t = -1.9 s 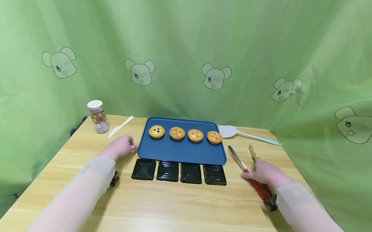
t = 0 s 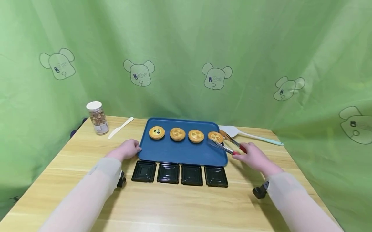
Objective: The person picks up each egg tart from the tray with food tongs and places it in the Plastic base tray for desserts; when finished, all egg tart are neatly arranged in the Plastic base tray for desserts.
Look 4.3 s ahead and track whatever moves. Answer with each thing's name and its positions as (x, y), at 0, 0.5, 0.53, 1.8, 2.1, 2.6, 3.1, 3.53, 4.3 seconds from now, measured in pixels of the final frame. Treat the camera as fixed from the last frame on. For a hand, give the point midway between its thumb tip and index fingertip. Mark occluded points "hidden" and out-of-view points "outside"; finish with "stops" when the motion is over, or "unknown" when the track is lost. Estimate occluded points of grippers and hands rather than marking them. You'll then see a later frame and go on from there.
metal tongs with red handles: (233, 146) (232, 146) (232, 146) (238, 153) (241, 161) (242, 177) (242, 183) (239, 183) (237, 171)
egg tart with patterned top: (216, 137) (216, 137) (216, 137) (218, 143) (219, 150) (218, 165) (219, 172) stops
right hand: (243, 151) (241, 152) (241, 152) (248, 155) (252, 161) (253, 178) (252, 185) (251, 184) (248, 172)

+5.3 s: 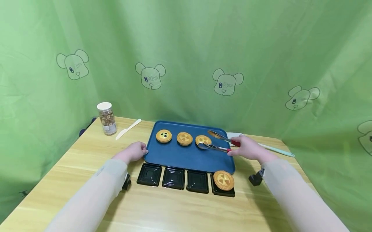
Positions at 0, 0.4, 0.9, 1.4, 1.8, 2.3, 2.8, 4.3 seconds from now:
metal tongs with red handles: (224, 145) (221, 142) (221, 143) (220, 142) (222, 148) (222, 166) (220, 175) (212, 147)
egg tart with patterned top: (203, 140) (203, 140) (203, 141) (202, 140) (199, 146) (198, 168) (197, 177) (198, 178)
right hand: (237, 146) (233, 143) (232, 143) (232, 142) (233, 147) (234, 165) (233, 172) (225, 146)

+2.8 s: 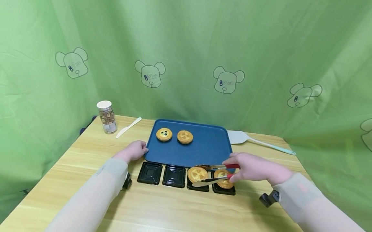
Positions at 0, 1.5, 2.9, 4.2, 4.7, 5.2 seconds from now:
metal tongs with red handles: (221, 173) (212, 146) (199, 140) (195, 153) (195, 164) (195, 170)
egg tart with patterned top: (185, 137) (185, 137) (185, 137) (176, 151) (175, 165) (176, 171)
right hand: (234, 171) (225, 145) (212, 140) (208, 151) (209, 163) (209, 167)

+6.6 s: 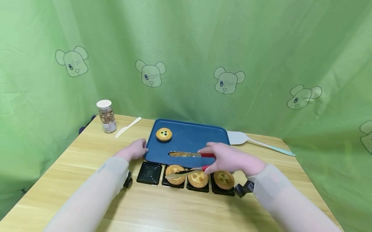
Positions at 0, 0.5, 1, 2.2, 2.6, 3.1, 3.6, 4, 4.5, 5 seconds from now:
metal tongs with red handles: (196, 163) (190, 142) (180, 137) (177, 136) (179, 139) (176, 153) (169, 164) stops
egg tart with blueberries: (164, 134) (164, 134) (164, 134) (164, 132) (165, 137) (157, 152) (149, 165) (150, 168) (149, 169) (150, 171)
right hand: (209, 161) (204, 141) (194, 136) (191, 136) (193, 139) (190, 151) (183, 161) (183, 163) stops

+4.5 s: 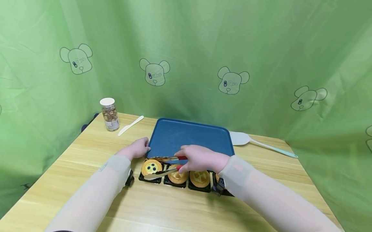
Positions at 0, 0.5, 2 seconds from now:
metal tongs with red handles: (171, 165) (172, 166) (208, 137)
right hand: (185, 163) (185, 164) (222, 138)

